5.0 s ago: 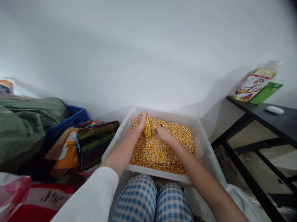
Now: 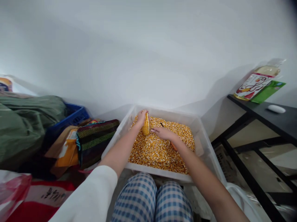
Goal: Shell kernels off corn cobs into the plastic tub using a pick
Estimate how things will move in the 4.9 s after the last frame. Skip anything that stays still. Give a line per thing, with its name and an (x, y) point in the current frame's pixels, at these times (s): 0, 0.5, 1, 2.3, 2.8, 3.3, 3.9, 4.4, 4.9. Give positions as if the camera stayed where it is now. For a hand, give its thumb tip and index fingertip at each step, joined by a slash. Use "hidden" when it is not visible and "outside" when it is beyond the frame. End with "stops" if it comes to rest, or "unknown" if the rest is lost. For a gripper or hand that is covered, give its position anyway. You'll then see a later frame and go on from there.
yellow corn cob: (146, 124) hidden hidden (145, 124) hidden hidden (148, 120) (149, 119) hidden
thin metal pick: hidden (152, 132) (150, 132) (153, 133) (156, 132) (162, 117) (157, 122) stops
right hand: (153, 130)/(153, 133) (152, 134)/(154, 136) (153, 134)/(153, 135) (153, 134)/(154, 136) (156, 133)/(159, 137) (157, 120)/(159, 124) (152, 125)/(153, 126) stops

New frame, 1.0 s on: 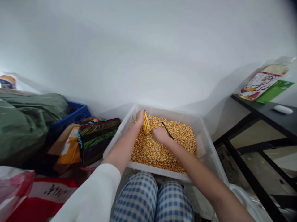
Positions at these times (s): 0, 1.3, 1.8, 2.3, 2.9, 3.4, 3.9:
yellow corn cob: hidden (147, 123) hidden hidden (149, 118) (151, 118) hidden
thin metal pick: (152, 131) (154, 132) (157, 131) (163, 116) (158, 121) stops
right hand: (154, 133)/(155, 134) (154, 133)/(155, 135) (157, 133)/(160, 136) (158, 119)/(161, 123) (154, 124)/(155, 125) stops

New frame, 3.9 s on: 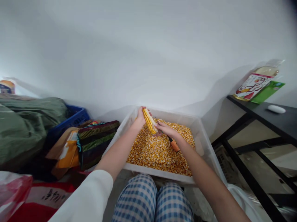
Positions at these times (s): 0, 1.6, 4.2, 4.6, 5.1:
yellow corn cob: hidden (149, 121) (149, 127) (154, 126) (150, 122)
right hand: (153, 126)/(154, 127) (155, 131)/(156, 129) (155, 134)/(154, 134) (155, 133)/(154, 133) (152, 123)/(156, 127)

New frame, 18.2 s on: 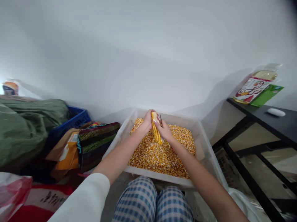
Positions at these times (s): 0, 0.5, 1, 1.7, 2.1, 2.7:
thin metal pick: (161, 120) (161, 120) (159, 121) (158, 122) (158, 124) (157, 126)
left hand: (154, 110)/(156, 113) (152, 109)/(153, 113) (153, 111)/(154, 114) (150, 109)/(151, 112) stops
right hand: (155, 122)/(156, 124) (154, 123)/(156, 123) (153, 125)/(153, 122) (151, 128)/(152, 123) (152, 128)/(151, 122) (150, 132)/(150, 126)

